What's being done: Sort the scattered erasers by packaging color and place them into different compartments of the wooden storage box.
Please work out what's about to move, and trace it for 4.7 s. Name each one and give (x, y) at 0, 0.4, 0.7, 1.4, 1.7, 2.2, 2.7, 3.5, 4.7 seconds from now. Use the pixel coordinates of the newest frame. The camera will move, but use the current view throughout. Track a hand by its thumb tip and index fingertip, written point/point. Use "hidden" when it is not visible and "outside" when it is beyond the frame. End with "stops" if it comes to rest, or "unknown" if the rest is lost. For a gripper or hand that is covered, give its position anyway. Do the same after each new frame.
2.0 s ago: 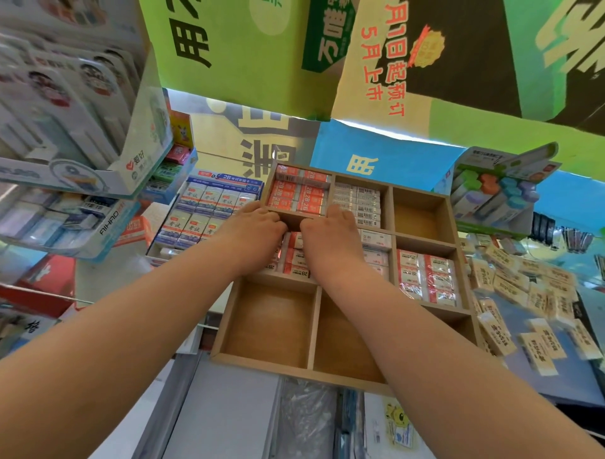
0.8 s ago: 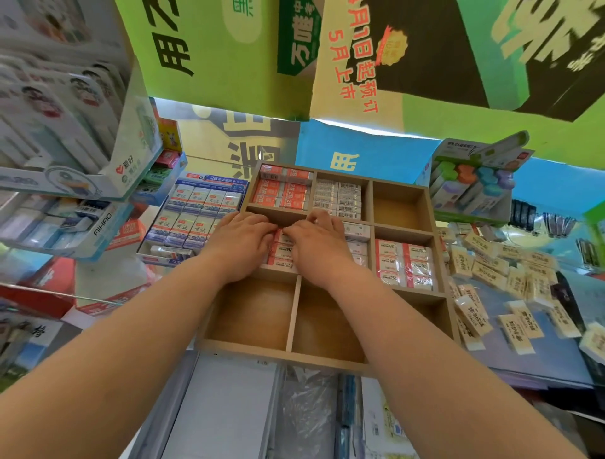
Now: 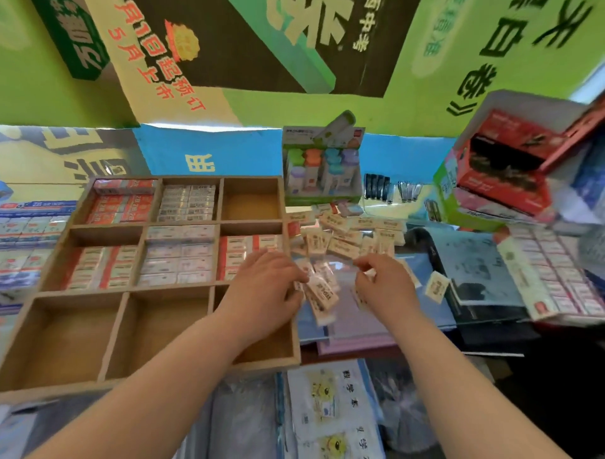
red and white eraser: (294, 228) (289, 233) (286, 237) (277, 247) (177, 267) (54, 258) (108, 248) hidden hidden
red and white eraser: hidden (343, 207) (336, 207) (364, 184) (274, 226) (79, 253) (114, 278) stops
left hand: (308, 283)/(318, 266) (298, 247)/(313, 210) (300, 237)/(303, 208) (297, 262)/(283, 228) (199, 286)/(177, 248) (70, 270)/(41, 234) (107, 241)/(109, 230) (302, 225)/(306, 220) (341, 206)/(314, 197)
right hand: (360, 270)/(351, 258) (352, 227)/(346, 211) (353, 221)/(338, 199) (352, 186)/(355, 172) (275, 229)/(281, 221) (90, 259)/(81, 251) (140, 246)/(127, 242) (344, 275)/(343, 245) (342, 278)/(342, 247)

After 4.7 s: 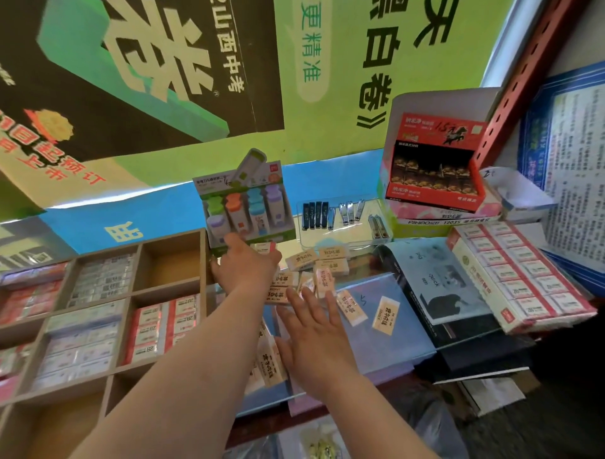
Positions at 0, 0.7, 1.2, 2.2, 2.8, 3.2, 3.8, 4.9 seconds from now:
red and white eraser: (1, 388) (1, 388) (1, 388) (1, 388) (1, 388) (1, 388) (10, 392) outside
red and white eraser: hidden (173, 300) outside outside outside outside outside outside
left hand: (272, 244)/(242, 241) (199, 323)/(154, 273) outside outside outside outside outside outside
right hand: (273, 328)/(273, 290) (236, 292)/(238, 280) outside outside outside outside outside outside

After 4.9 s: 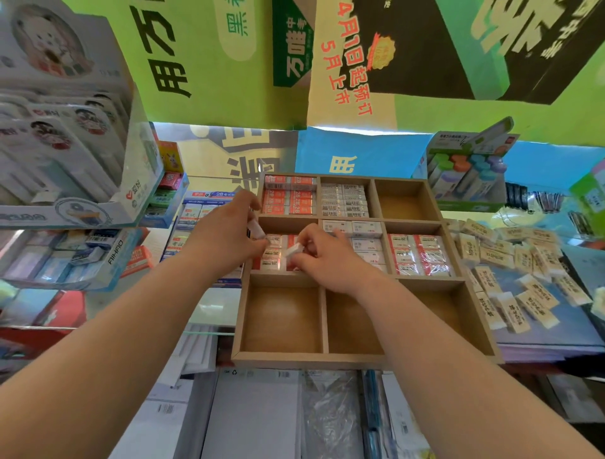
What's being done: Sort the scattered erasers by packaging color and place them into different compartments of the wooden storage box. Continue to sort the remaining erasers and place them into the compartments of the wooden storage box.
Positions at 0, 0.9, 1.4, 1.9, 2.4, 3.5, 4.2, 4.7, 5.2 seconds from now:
red and white eraser: (294, 253) (317, 232) (276, 213) (285, 234) (271, 234) hidden hidden hidden hidden
left hand: (271, 240)/(263, 208) (278, 250)/(291, 237) (259, 252)/(253, 221) (268, 233)/(280, 224) (266, 238)/(273, 221) (278, 270)/(272, 230) (452, 351)/(461, 327) (502, 334)/(487, 337) (502, 309)/(526, 275)
right hand: (284, 251)/(292, 247) (313, 223)/(319, 218) (282, 212)/(283, 208) (285, 242)/(273, 218) (276, 233)/(259, 220) (306, 257)/(292, 236) (520, 314)/(502, 295) (520, 321)/(536, 286) (523, 316)/(533, 274)

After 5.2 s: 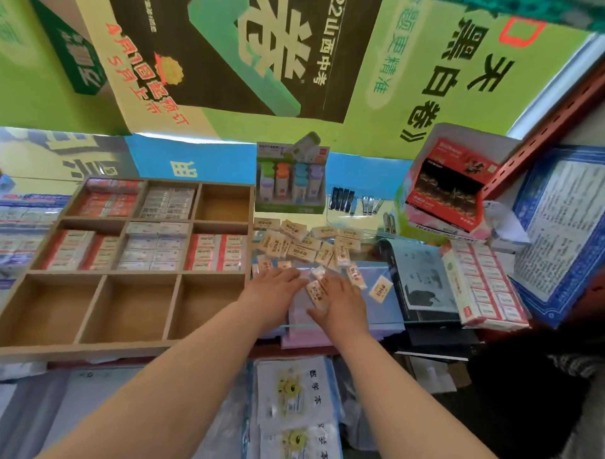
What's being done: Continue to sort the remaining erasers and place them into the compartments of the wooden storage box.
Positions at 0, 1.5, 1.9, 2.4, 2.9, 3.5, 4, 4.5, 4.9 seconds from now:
beige eraser with black print: hidden (16, 317) (17, 332) (26, 339) stops
beige eraser with black print: (317, 293) (67, 301) (56, 311) (55, 311) (42, 318) stops
beige eraser with black print: (320, 275) (71, 279) (55, 298) (63, 293) (46, 299) (54, 298) stops
beige eraser with black print: hidden hidden hidden hidden hidden (257, 276) (275, 285) (276, 274) (119, 295)
beige eraser with black print: hidden hidden hidden hidden hidden hidden (265, 271) (281, 258) (129, 282)
left hand: (283, 298)/(311, 267) (49, 319)/(12, 266) (52, 320)/(13, 259) (34, 302)/(48, 284) (57, 306)/(57, 288) (141, 298)/(158, 272) (209, 325)/(213, 288) (193, 318)/(199, 293) (51, 309)/(63, 292)
right hand: (307, 302)/(324, 266) (51, 317)/(71, 262) (45, 313)/(54, 277) (47, 293)/(53, 263) (58, 288)/(48, 280) (252, 273)/(257, 259) (265, 288)/(276, 265) (264, 280)/(278, 249) (110, 305)/(114, 260)

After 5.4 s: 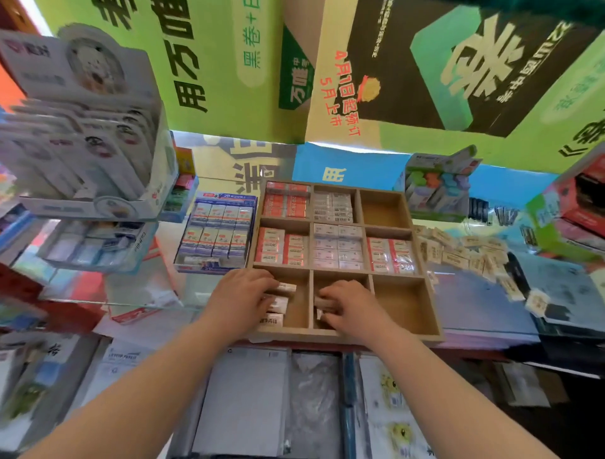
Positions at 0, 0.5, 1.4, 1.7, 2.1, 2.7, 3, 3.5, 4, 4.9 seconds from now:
beige eraser with black print: (285, 288) (275, 292) (306, 273) (311, 278) (316, 280) (324, 280) (318, 281) (311, 276) (268, 288) (271, 287)
left hand: (279, 288)/(286, 271) (260, 286)/(265, 277) (269, 296)/(276, 287) (279, 304)/(291, 274) (283, 307)/(280, 290) (283, 284)/(286, 277) (267, 291)/(275, 287) (269, 293)/(289, 285) (241, 284)/(259, 263) (285, 304)/(288, 272)
right hand: (317, 310)/(313, 285) (282, 279)/(277, 267) (311, 271)/(308, 261) (315, 273)/(312, 266) (320, 277)/(319, 268) (330, 274)/(326, 266) (322, 278)/(318, 270) (317, 276)/(309, 266) (277, 277)/(265, 273) (290, 301)/(284, 296)

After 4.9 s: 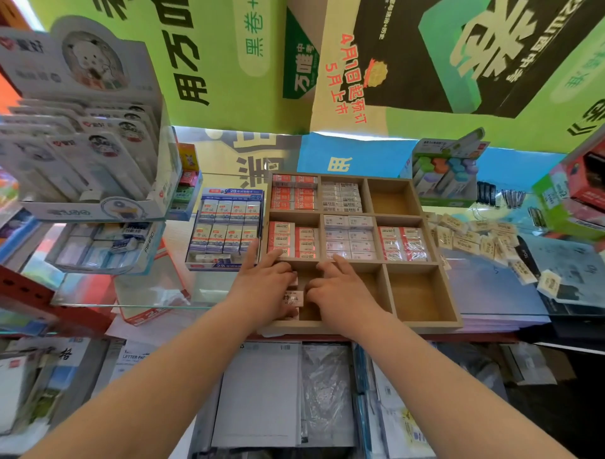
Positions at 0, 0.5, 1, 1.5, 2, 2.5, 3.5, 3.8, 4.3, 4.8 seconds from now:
beige eraser with black print: (346, 309) (346, 309) (346, 309) (355, 303) (348, 301) (325, 291) (254, 295) hidden hidden hidden
beige eraser with black print: (340, 297) (340, 297) (340, 297) (339, 294) (338, 291) (337, 287) (296, 286) (313, 280) (309, 282) (309, 311)
left hand: (301, 297)/(301, 265) (286, 276)/(290, 268) (311, 283)/(312, 268) (367, 294)/(358, 269) (359, 301)/(356, 294) (345, 267)/(343, 269) (256, 284)/(268, 271) (284, 290)/(300, 299) (281, 302)/(303, 300) (266, 295)/(281, 291)
right hand: (306, 294)/(299, 290) (331, 284)/(317, 274) (453, 278)/(435, 273) (480, 272)/(470, 260) (427, 263)/(415, 253) (343, 287)/(336, 276) (297, 279)/(284, 275) (300, 272)/(294, 265) (299, 274)/(294, 265) (296, 305)/(281, 305)

